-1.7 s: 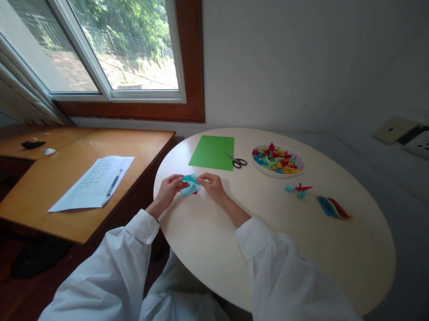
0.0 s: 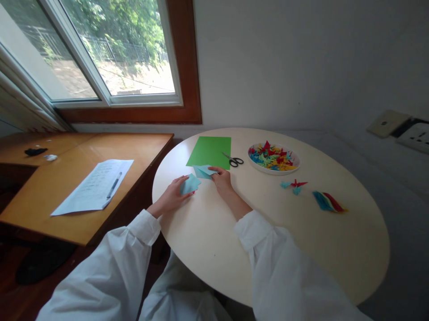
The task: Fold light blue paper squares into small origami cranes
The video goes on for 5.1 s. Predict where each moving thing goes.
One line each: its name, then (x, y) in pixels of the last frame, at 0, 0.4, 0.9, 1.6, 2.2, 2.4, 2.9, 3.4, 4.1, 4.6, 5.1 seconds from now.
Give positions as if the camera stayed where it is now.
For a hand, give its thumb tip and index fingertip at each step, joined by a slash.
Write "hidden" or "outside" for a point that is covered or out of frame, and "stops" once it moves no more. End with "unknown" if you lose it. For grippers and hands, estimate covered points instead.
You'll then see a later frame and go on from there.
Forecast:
left hand: (193, 194)/(192, 177) (188, 192)/(188, 179) (186, 189)/(185, 178) (183, 187)/(183, 179) (185, 189)/(183, 178) (184, 189)/(182, 178) (181, 187)/(182, 177) (179, 188)/(189, 179) (186, 187)/(186, 176) (182, 185)/(185, 175) (192, 180)/(187, 176)

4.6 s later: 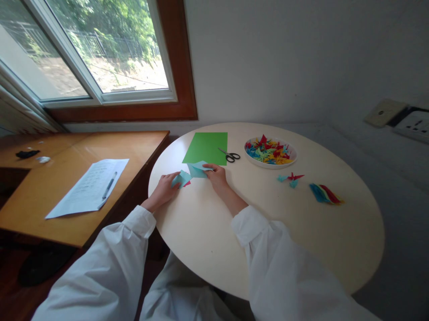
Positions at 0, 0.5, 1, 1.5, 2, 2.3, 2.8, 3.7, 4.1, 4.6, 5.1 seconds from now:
left hand: (178, 182)/(181, 173) (188, 178)/(183, 173) (188, 176)/(186, 178) (188, 176)/(185, 176) (184, 177)/(186, 175) (184, 176)/(184, 173) (184, 173)/(182, 169) (179, 172)/(182, 168) (175, 168)/(176, 167) (194, 176)/(189, 183) unknown

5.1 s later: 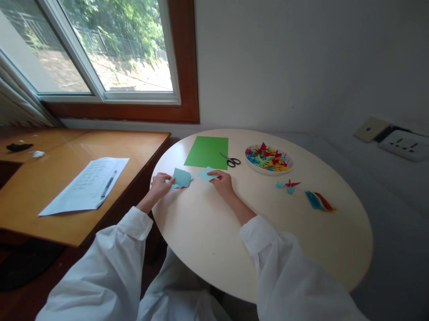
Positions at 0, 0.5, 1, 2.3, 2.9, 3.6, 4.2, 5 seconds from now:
light blue paper square: (207, 174) (220, 184) (232, 189) stops
right hand: (210, 179)/(207, 175) (223, 188)/(220, 185) (241, 194)/(237, 193) (240, 192)/(239, 194) (240, 190)/(237, 192) stops

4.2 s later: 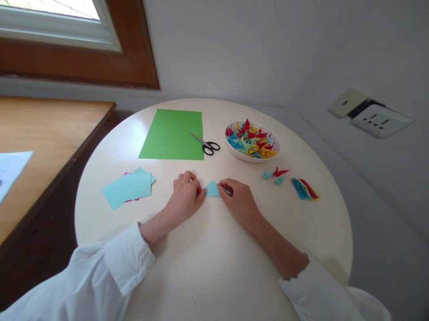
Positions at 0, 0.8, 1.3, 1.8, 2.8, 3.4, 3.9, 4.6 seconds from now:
left hand: (204, 190)/(200, 196) (204, 189)/(199, 197) (204, 190)/(199, 197) (202, 190)/(209, 182) (199, 191)/(213, 183) (199, 191)/(213, 182) (186, 192)/(204, 186) (213, 213)/(216, 196)
right hand: (220, 188)/(217, 189) (221, 188)/(217, 189) (221, 189)/(216, 189) (221, 189)/(216, 188) (223, 189)/(221, 181) (219, 201)/(208, 192) (210, 204)/(206, 196) (224, 202)/(222, 201)

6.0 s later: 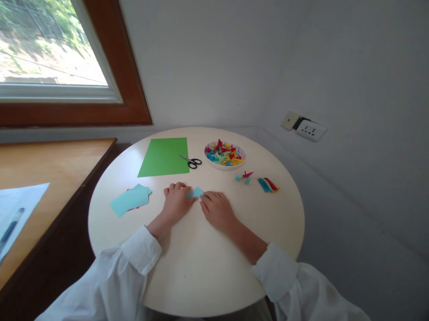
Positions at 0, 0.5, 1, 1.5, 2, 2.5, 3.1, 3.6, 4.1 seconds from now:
light blue paper square: (196, 193) (197, 193) (202, 195) (203, 197) (205, 191) (205, 189) (203, 184) (202, 185) (199, 191)
left hand: (194, 198)/(192, 192) (194, 197)/(197, 188) (194, 197)/(199, 194) (193, 196)/(196, 194) (195, 194)/(198, 192) (195, 192)/(199, 190) (195, 190)/(198, 190) (198, 190)/(196, 195) (202, 192)/(194, 191)
right hand: (202, 202)/(200, 201) (202, 202)/(200, 197) (204, 200)/(203, 183) (207, 201)/(201, 192) (212, 192)/(207, 189) (213, 191)/(209, 187) (210, 190)/(209, 189) (208, 187)/(210, 188) (205, 191)/(208, 192)

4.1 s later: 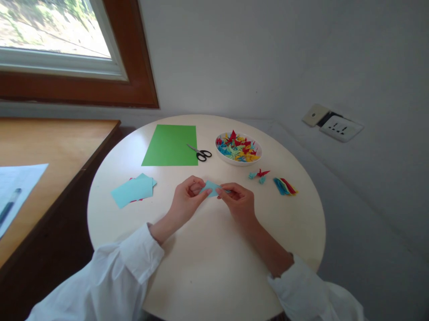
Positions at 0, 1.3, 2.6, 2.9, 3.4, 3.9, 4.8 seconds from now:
light blue paper square: (210, 189) (212, 191) (209, 198) (209, 198) (209, 197) (209, 191) (210, 188)
left hand: (215, 191)/(204, 188) (213, 189)/(202, 185) (214, 190)/(209, 192) (214, 190)/(209, 192) (214, 190)/(209, 193) (209, 185)/(205, 188) (208, 183)/(204, 185)

